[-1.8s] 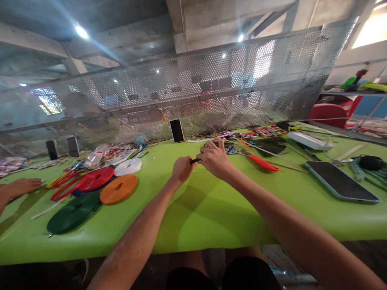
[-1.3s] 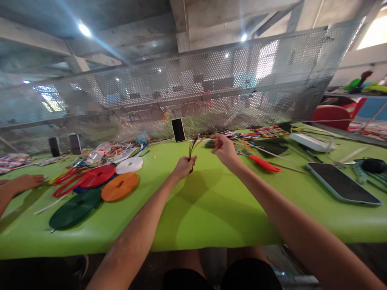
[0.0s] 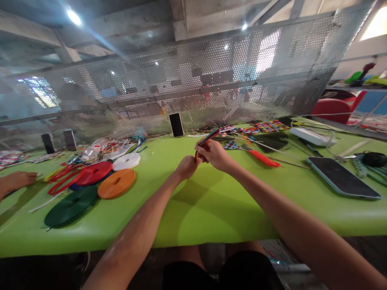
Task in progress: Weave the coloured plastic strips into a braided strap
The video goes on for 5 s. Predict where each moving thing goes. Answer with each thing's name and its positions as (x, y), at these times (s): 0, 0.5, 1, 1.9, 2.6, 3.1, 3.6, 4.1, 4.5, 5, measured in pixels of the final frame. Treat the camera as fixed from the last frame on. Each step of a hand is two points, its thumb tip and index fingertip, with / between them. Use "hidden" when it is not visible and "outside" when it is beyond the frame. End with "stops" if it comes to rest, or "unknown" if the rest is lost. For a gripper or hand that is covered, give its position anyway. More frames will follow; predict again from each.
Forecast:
bundle of coloured plastic strips: (200, 145) (192, 147) (202, 149) (201, 147) (200, 148) (204, 149) (204, 149) (205, 151) (205, 149) (206, 148)
left hand: (200, 159)/(195, 167) (204, 153)/(194, 164) (211, 163)/(198, 171) (207, 157)/(199, 169) (206, 157)/(200, 172) (208, 161)/(203, 177) (210, 162)/(211, 177) (209, 163)/(208, 177) (210, 162)/(208, 176) (209, 159)/(206, 173)

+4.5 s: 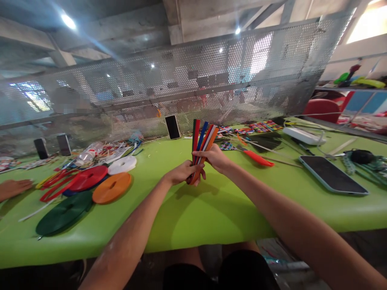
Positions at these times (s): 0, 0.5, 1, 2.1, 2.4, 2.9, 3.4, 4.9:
bundle of coloured plastic strips: (200, 151) (201, 150) (200, 150) (197, 151) (196, 151) (195, 150) stops
left hand: (205, 164)/(204, 178) (205, 161)/(202, 175) (203, 162)/(200, 175) (203, 162)/(199, 175) stops

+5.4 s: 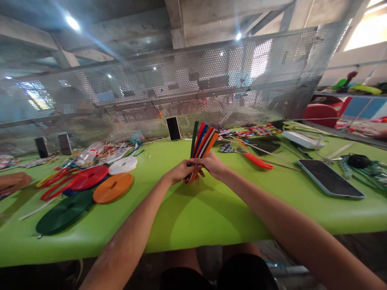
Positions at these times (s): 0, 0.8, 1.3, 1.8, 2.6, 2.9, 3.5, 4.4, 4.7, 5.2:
left hand: (203, 165)/(203, 174) (203, 165)/(202, 175) (204, 165)/(201, 176) (204, 163)/(196, 172) (207, 170)/(196, 168) (207, 167)/(198, 166) (201, 157)/(197, 168) (205, 161)/(203, 171) (201, 160)/(199, 169) (200, 159)/(201, 167)
right hand: (190, 160)/(194, 162) (191, 160)/(195, 160) (192, 161)/(195, 160) (192, 160)/(194, 158) (193, 159)/(194, 158) (193, 156)/(194, 156) (195, 152)/(191, 156) (194, 153)/(198, 154) stops

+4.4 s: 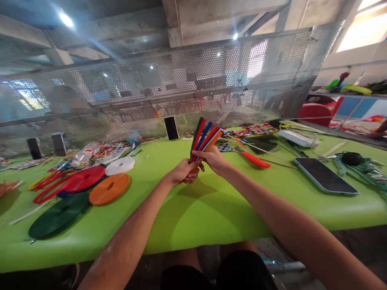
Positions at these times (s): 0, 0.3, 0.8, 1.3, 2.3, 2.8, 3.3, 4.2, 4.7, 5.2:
bundle of coloured plastic strips: (199, 148) (196, 147) (194, 148) (193, 150) (203, 153) (202, 157) (203, 159) (205, 155) (210, 148) (209, 150)
left hand: (203, 161)/(202, 171) (200, 160)/(197, 169) (199, 159)/(199, 167) (202, 163)/(195, 168) (203, 171)/(197, 171) (202, 170)/(199, 165) (199, 173)/(197, 167) (187, 153)/(184, 152) (204, 168)/(199, 169) (201, 166)/(198, 172)
right hand: (192, 154)/(196, 155) (192, 153)/(195, 156) (194, 153)/(196, 155) (191, 156)/(191, 154) (190, 155)/(196, 161) (193, 157)/(201, 160) (196, 157)/(199, 157) (199, 146)/(209, 150) (202, 143)/(209, 148) (198, 145)/(207, 150)

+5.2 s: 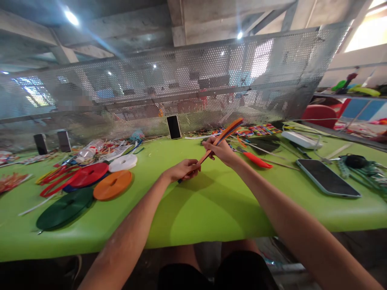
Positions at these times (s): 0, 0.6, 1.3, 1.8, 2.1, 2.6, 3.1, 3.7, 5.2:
bundle of coloured plastic strips: (211, 149) (218, 142) (209, 141) (207, 141) (210, 138) (209, 139) (210, 139) (210, 149) (194, 167)
left hand: (203, 165)/(199, 171) (208, 159)/(201, 167) (212, 163)/(202, 172) (211, 163)/(201, 169) (211, 164)/(200, 170) (210, 164)/(201, 170) (210, 170)/(204, 169) (210, 168)/(199, 169) (195, 148)/(182, 157)
right hand: (201, 144)/(209, 149) (203, 138)/(218, 147) (189, 147)/(205, 157) (187, 151)/(204, 160) (188, 151)/(204, 160) (189, 150)/(203, 158) (191, 146)/(206, 155) (198, 143)/(212, 151) (190, 151)/(200, 162)

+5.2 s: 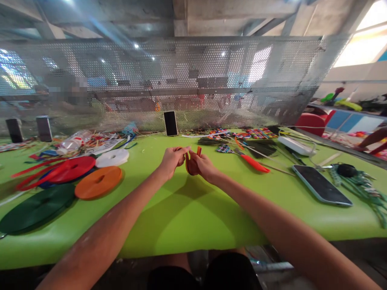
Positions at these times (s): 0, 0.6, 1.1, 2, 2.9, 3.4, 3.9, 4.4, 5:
bundle of coloured plastic strips: (191, 168) (192, 166) (202, 154) (214, 148) (214, 147) (214, 147) (213, 147) (204, 148) (200, 151)
left hand: (193, 147)/(179, 156) (192, 146)/(179, 155) (184, 145)/(173, 152) (196, 154)/(185, 159) (192, 149)/(182, 157) (190, 153)/(180, 165) (196, 164)/(194, 164) (195, 163)/(190, 166) (195, 162)/(189, 167)
right hand: (188, 150)/(197, 162) (183, 166)/(185, 164) (208, 135)/(207, 142) (196, 145)/(193, 151) (197, 142)/(205, 154) (197, 144)/(207, 155) (193, 150)/(201, 160) (193, 155)/(195, 152) (194, 155)/(198, 155)

